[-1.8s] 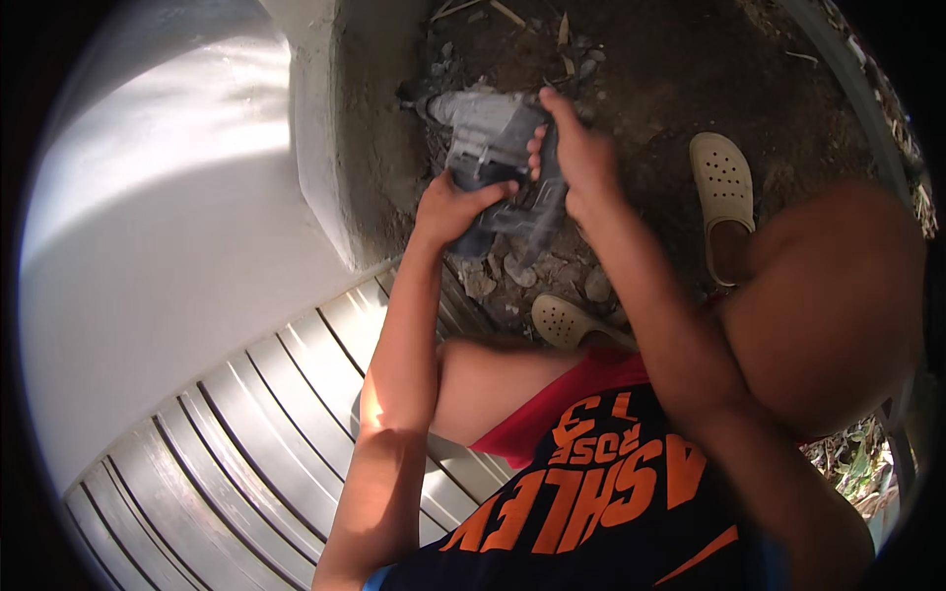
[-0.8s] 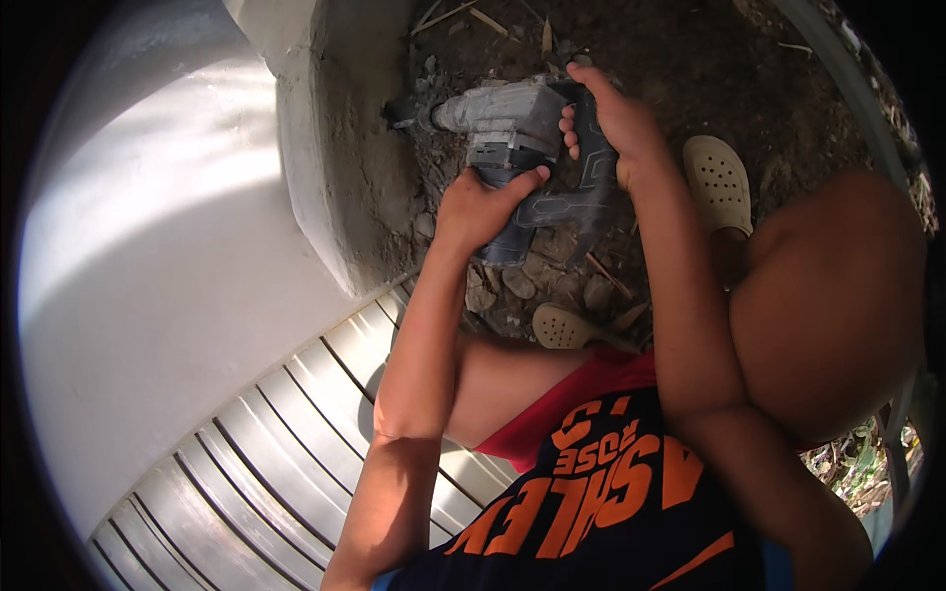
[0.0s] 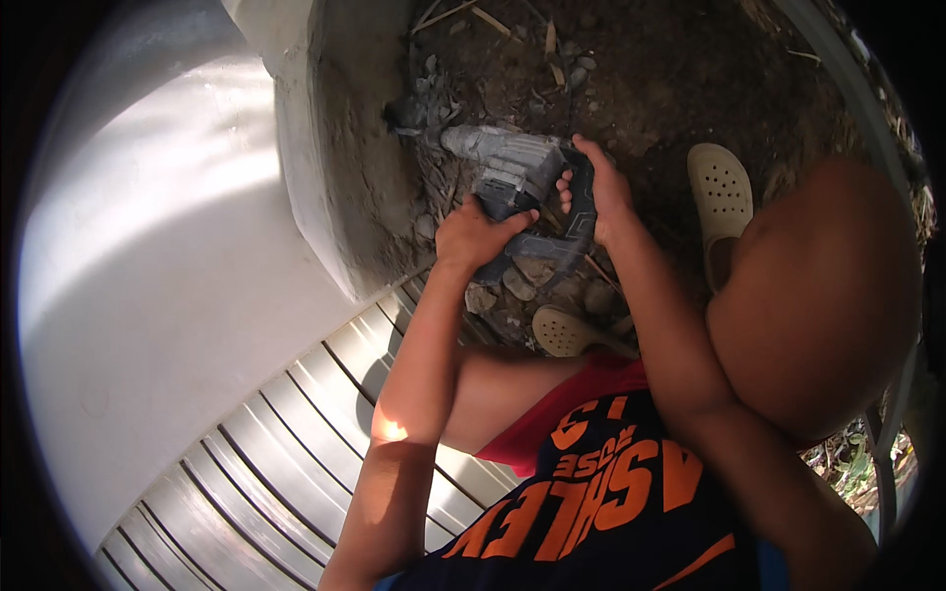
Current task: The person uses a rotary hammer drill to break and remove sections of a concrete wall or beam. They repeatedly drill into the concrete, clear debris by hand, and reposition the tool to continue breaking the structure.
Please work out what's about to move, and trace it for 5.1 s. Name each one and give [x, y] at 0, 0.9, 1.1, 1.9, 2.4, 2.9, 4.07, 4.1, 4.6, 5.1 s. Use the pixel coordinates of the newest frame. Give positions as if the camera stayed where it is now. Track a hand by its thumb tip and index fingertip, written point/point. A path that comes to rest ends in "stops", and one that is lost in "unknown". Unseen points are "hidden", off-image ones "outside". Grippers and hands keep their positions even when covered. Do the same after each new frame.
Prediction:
gray and black rotary hammer drill: [517, 183] [541, 157] [533, 145] [540, 111] [530, 127] [504, 158] [559, 188] [554, 190] [522, 195] [541, 198]
left hand: [535, 223]/[469, 213] [555, 192]/[499, 186] [550, 176]/[500, 184] [556, 138]/[504, 157] [551, 154]/[503, 164] [527, 182]/[488, 188] [577, 222]/[505, 206] [573, 222]/[503, 206] [539, 236]/[473, 219] [557, 235]/[489, 212]
right hand: [576, 136]/[569, 166] [597, 97]/[586, 133] [575, 71]/[569, 109] [565, 18]/[579, 73] [549, 40]/[560, 91] [512, 87]/[532, 137] [622, 156]/[609, 177] [619, 157]/[606, 179] [593, 167]/[582, 198] [611, 171]/[595, 197]

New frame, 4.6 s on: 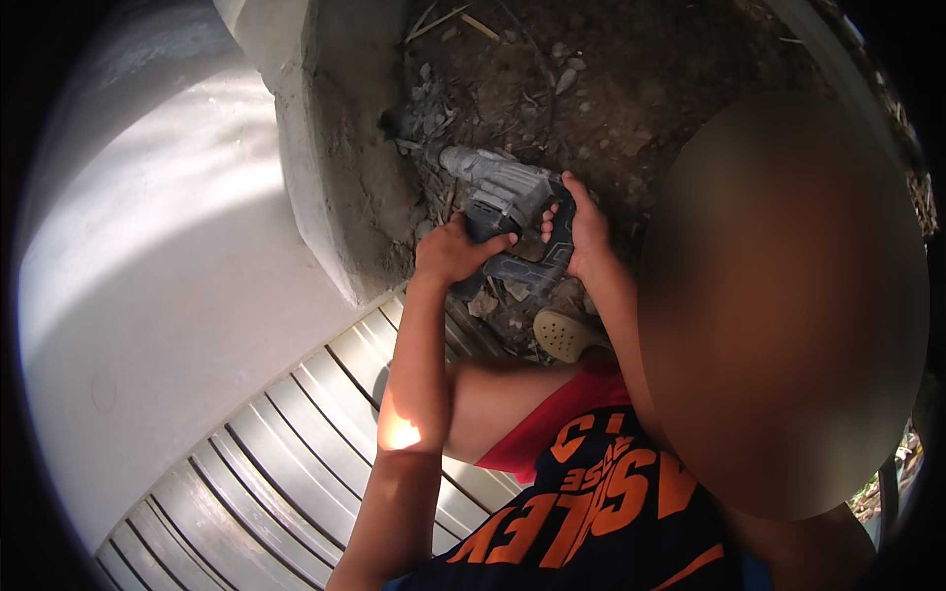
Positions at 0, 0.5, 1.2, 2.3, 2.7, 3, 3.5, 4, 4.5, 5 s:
gray and black rotary hammer drill: [500, 204] [519, 206] [530, 210] [524, 178] [520, 163] [530, 142] [529, 152] [375, 314] [329, 323] [346, 222]
left hand: [516, 243]/[458, 229] [535, 241]/[473, 222] [542, 246]/[481, 231] [540, 207]/[479, 200] [537, 196]/[473, 193] [554, 170]/[487, 182] [546, 187]/[488, 193] [381, 297]/[405, 276] [322, 324]/[345, 291] [332, 248]/[374, 205]
right hand: [567, 172]/[559, 203] [587, 174]/[573, 201] [594, 181]/[581, 209] [587, 151]/[575, 177] [581, 129]/[572, 153] [583, 83]/[578, 109] [578, 96]/[574, 127] [251, 288]/[302, 275] [266, 323]/[295, 297] [386, 123]/[394, 126]

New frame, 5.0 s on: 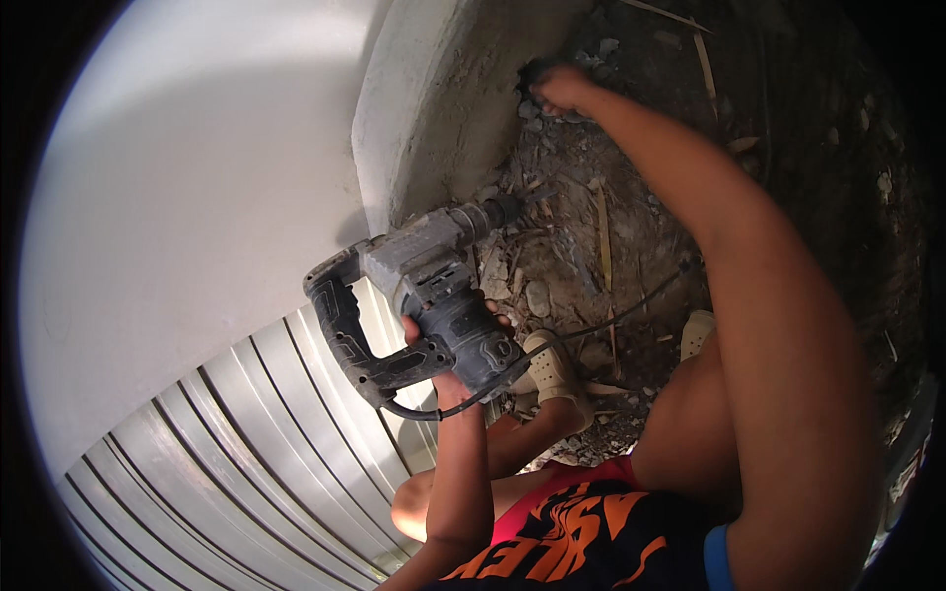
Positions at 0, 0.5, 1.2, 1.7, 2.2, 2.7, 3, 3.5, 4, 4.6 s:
gray and black rotary hammer drill: [424, 293] [446, 259] [441, 291] [485, 267] [512, 242] [509, 225] [481, 230] [476, 238] [471, 241] [459, 262]
left hand: [395, 322]/[470, 289] [415, 296]/[484, 258] [411, 323]/[482, 287] [454, 300]/[524, 264] [479, 283]/[553, 248] [482, 264]/[543, 231] [442, 266]/[521, 234] [439, 270]/[522, 241] [435, 283]/[516, 248] [424, 291]/[509, 266]
right hand: [528, 89]/[535, 96] [524, 68]/[532, 74] [549, 92]/[556, 100] [579, 136]/[573, 115] [605, 111]/[598, 104] [570, 86]/[565, 83] [589, 95]/[588, 96] [557, 91]/[553, 87] [547, 98]/[545, 91] [554, 106]/[551, 91]

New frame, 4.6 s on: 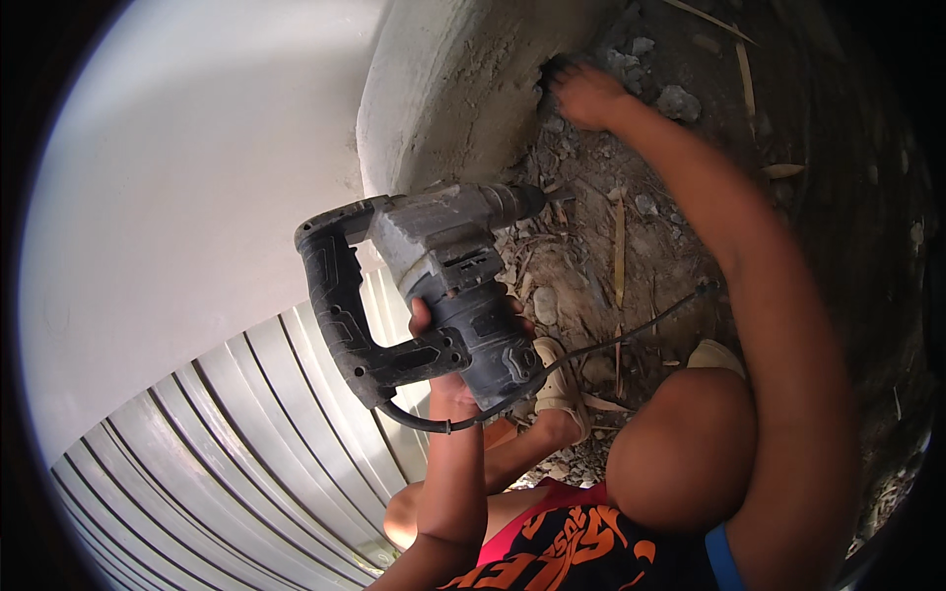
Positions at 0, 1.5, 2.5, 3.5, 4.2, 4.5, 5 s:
gray and black rotary hammer drill: [439, 275] [421, 276] [408, 290] [373, 347] [426, 439] [380, 397] [454, 451]
left hand: [399, 305]/[497, 282] [384, 307]/[480, 281] [373, 322]/[463, 292] [360, 347]/[415, 364] [415, 482]/[454, 443] [369, 437]/[410, 396] [440, 484]/[470, 439]
right hand: [562, 102]/[560, 86] [538, 118]/[532, 90] [553, 115]/[562, 107] outside [556, 459]/[592, 432] [404, 483]/[432, 477] [487, 491]/[504, 471]

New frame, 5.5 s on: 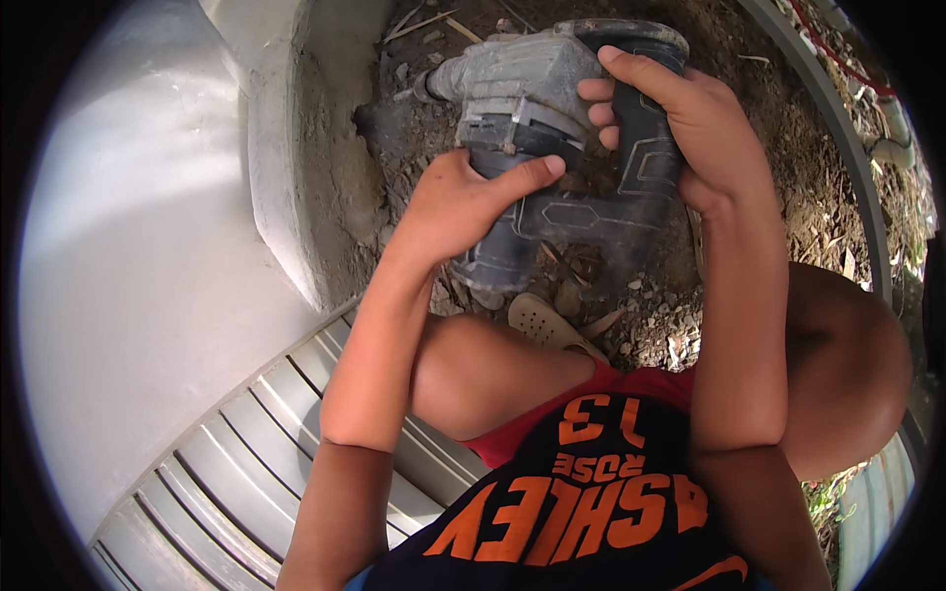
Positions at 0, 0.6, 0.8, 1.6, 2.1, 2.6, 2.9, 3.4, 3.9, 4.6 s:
gray and black rotary hammer drill: [532, 133] [513, 165] [513, 162] [486, 152] [501, 104] [505, 93] [513, 88] [513, 81] [511, 86] [505, 87]
left hand: [562, 170]/[533, 176] [521, 202]/[462, 199] [523, 206]/[457, 195] [493, 192]/[437, 177] [514, 139]/[451, 141] [519, 120]/[461, 134] [527, 115]/[466, 127] [529, 107]/[466, 121] stops
right hand: [605, 59]/[599, 73] [569, 157]/[568, 162] [574, 164]/[569, 169] [537, 157]/[537, 166] [552, 99]/[554, 106] [552, 82]/[553, 89] [559, 77]/[558, 85] [556, 69]/[559, 77] [553, 75]/[557, 82] [546, 73]/[551, 80]

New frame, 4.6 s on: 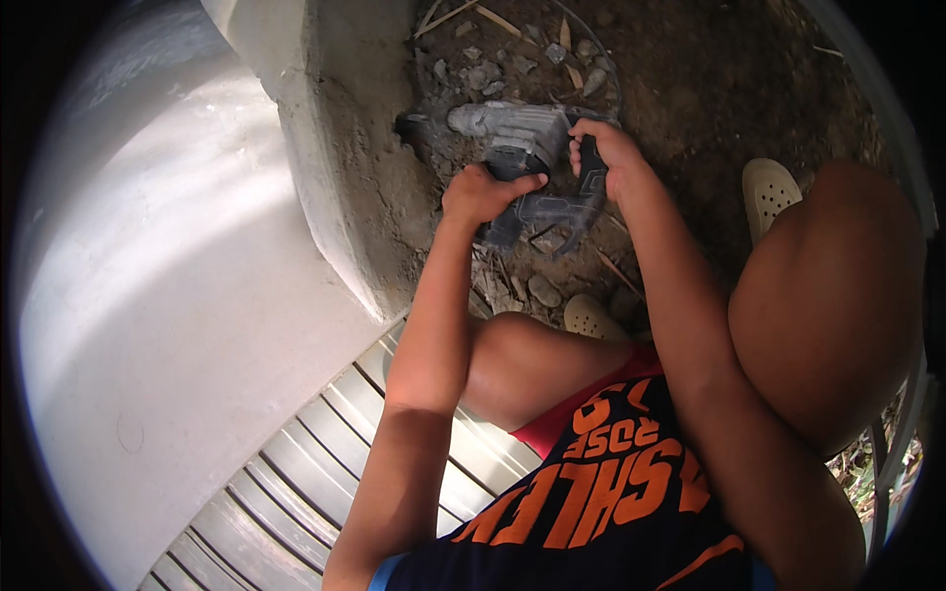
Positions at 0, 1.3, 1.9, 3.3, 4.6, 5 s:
gray and black rotary hammer drill: [523, 152] [574, 220] [576, 214] [540, 213] [497, 177] [490, 169]
left hand: [541, 185]/[485, 192] [596, 265]/[551, 241] [590, 240]/[567, 229] [548, 253]/[501, 234] [511, 213]/[478, 210] [505, 200]/[474, 197]
right hand: [570, 128]/[576, 135] [631, 183]/[629, 190] [597, 181]/[607, 208] [590, 205]/[584, 211] [533, 150]/[531, 162] [523, 136]/[521, 149]

